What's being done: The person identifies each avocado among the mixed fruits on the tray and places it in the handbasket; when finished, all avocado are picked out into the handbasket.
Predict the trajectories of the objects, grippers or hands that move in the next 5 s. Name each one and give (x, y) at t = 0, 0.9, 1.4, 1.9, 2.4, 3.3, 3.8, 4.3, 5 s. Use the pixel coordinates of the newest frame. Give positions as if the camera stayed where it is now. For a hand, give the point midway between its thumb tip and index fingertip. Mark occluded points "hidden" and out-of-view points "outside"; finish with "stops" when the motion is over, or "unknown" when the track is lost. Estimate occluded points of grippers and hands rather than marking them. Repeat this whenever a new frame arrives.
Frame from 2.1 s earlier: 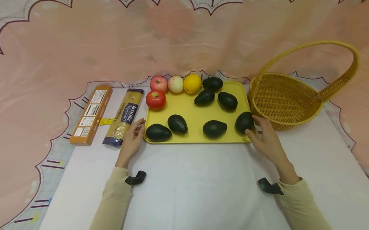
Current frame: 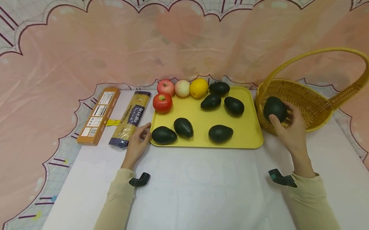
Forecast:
dark green avocado: (221, 134) (221, 134) (221, 134) (221, 134) (221, 134) (220, 134) (222, 133) (234, 123) (254, 114)
right hand: (272, 110) (269, 108) (268, 112) (267, 108) (252, 115) (213, 134) (212, 134) (226, 124) (246, 114)

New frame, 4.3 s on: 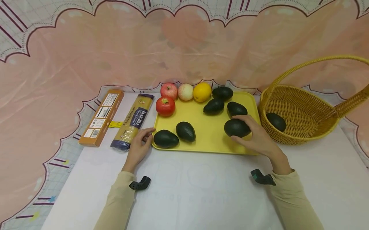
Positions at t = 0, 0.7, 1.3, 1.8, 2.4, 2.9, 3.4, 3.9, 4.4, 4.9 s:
dark green avocado: (237, 128) (258, 119) (272, 115) (288, 113) (296, 118) (295, 121) (293, 123) (292, 123) (289, 122) (289, 122)
right hand: (229, 128) (249, 119) (265, 114) (283, 109) (296, 111) (295, 112) (291, 114) (289, 114) (295, 112) (286, 108)

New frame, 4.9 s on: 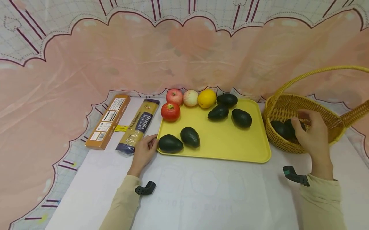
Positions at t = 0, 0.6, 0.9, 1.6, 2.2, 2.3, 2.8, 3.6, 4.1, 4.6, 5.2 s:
dark green avocado: (190, 137) (190, 137) (190, 137) (190, 137) (187, 140) (187, 140) (188, 140) (201, 134) (211, 133) (223, 131) (239, 130)
right hand: (291, 115) (250, 121) (230, 125) (195, 130) (182, 138) (182, 140) (182, 140) (195, 134) (206, 133) (218, 131) (233, 129)

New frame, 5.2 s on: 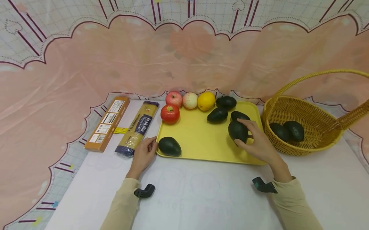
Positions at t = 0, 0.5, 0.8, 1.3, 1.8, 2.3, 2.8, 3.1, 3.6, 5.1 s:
dark green avocado: (238, 132) (253, 129) (264, 127) (285, 125) (296, 129) (302, 134) (302, 137) (298, 138) (295, 139) hidden
right hand: (233, 131) (248, 127) (260, 125) (282, 122) (293, 123) (301, 127) (303, 131) (300, 133) (293, 132) (271, 122)

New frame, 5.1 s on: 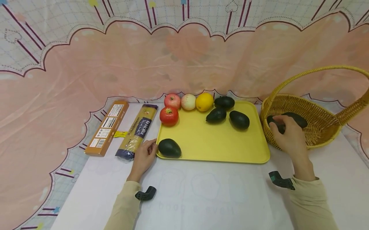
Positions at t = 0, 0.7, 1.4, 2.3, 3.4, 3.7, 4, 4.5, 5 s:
dark green avocado: (170, 148) (170, 148) (170, 148) (169, 148) (172, 147) (180, 142) (188, 138) (206, 128) (225, 120)
right hand: (268, 121) (228, 131) (192, 142) (164, 146) (166, 147) unknown

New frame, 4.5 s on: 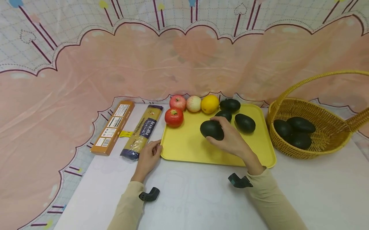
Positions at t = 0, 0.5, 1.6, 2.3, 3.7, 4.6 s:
dark green avocado: (212, 130) (231, 122) (274, 114) (294, 110) (284, 111) (280, 118)
right hand: (205, 129) (224, 120) (271, 111) (293, 106) (283, 101) (276, 109)

